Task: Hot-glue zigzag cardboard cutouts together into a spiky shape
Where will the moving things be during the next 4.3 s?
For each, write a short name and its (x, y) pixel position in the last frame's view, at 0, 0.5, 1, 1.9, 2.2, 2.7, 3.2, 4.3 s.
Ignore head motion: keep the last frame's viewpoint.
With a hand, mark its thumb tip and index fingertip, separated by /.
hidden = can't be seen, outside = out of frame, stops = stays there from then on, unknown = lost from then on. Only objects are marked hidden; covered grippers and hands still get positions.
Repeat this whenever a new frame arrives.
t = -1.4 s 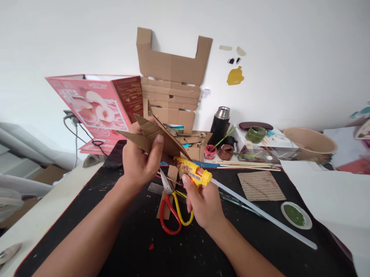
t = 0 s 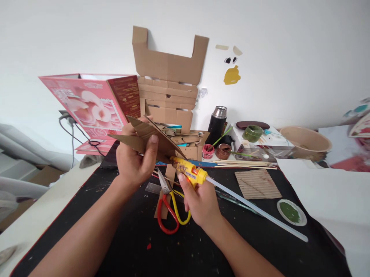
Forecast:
left hand: (157, 137)/(157, 123) (156, 137)/(157, 125) (156, 136)/(155, 122) (157, 136)/(158, 124) (154, 136)/(156, 124) (153, 134)/(156, 125) (154, 135)/(153, 127) (152, 135)/(146, 116)

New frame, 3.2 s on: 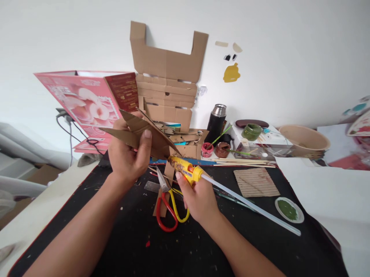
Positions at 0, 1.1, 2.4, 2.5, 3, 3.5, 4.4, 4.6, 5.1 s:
spiky brown cardboard assembly: (146, 135) (146, 135) (153, 141) (154, 141) (151, 139) (149, 138) (143, 136) stops
left hand: (152, 132)/(151, 124) (150, 133)/(144, 114) (156, 136)/(158, 122) (156, 137)/(160, 123) (155, 135)/(155, 121) (153, 134)/(152, 121) (146, 130)/(143, 115) (147, 132)/(148, 119) (145, 130)/(142, 114)

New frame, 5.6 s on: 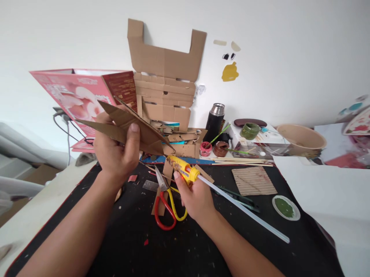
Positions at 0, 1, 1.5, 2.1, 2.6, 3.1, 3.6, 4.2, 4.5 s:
spiky brown cardboard assembly: (132, 130) (105, 118) (106, 119) (147, 131) (168, 141) (184, 151) (192, 145) (169, 175) (178, 177)
yellow hot glue gun: (183, 169) (181, 170) (149, 205) (145, 212) (145, 218) stops
left hand: (135, 125)/(131, 111) (113, 115)/(98, 100) (114, 112)/(105, 104) (146, 123)/(143, 122) (163, 136)/(162, 133) (180, 147)/(179, 143) (179, 134)/(184, 138) (181, 155)/(178, 160) (181, 156)/(178, 160)
right hand: (175, 172)/(173, 179) (174, 173)/(174, 180) (151, 213)/(156, 204) (146, 226)/(150, 206) (168, 176)/(167, 171) (189, 159)/(182, 159) (207, 149)/(201, 161) (180, 166)/(185, 177) (190, 158)/(188, 162)

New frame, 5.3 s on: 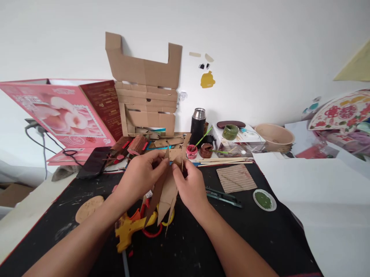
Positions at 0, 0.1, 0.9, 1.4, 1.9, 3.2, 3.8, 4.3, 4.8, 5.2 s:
spiky brown cardboard assembly: (166, 187) (166, 187) (132, 159) (130, 158) (100, 151) (138, 166) stops
yellow hot glue gun: (128, 228) (128, 228) (126, 227) (124, 230) (165, 169) (180, 160) (183, 159) stops
left hand: (169, 159)/(168, 163) (169, 159)/(169, 163) (141, 134)/(142, 139) (135, 131)/(141, 138) (103, 117)/(114, 124) (150, 150)/(147, 161) stops
right hand: (174, 165)/(173, 168) (174, 165)/(173, 168) (124, 240)/(132, 217) (134, 233)/(132, 223) (161, 173)/(162, 175) (174, 160)/(174, 175) (176, 159)/(176, 174) (177, 159)/(177, 175) (177, 157)/(179, 178) (178, 157)/(178, 174)

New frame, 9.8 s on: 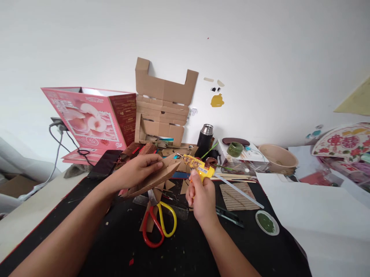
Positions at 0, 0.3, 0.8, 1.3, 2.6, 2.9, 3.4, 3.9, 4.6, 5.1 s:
spiky brown cardboard assembly: (153, 176) (153, 176) (153, 176) (153, 176) hidden (161, 176) (172, 193) (172, 200) (174, 195) (173, 200)
yellow hot glue gun: (198, 168) (198, 169) (198, 168) (198, 168) (129, 233) stops
right hand: (193, 167)/(190, 185) (193, 167)/(189, 184) (194, 167)/(191, 186) (195, 167)/(190, 184) (140, 220)/(142, 216) (174, 179)/(170, 176) (185, 172)/(181, 176) (180, 177)/(180, 185) (186, 176)/(185, 182) (187, 178)/(189, 185)

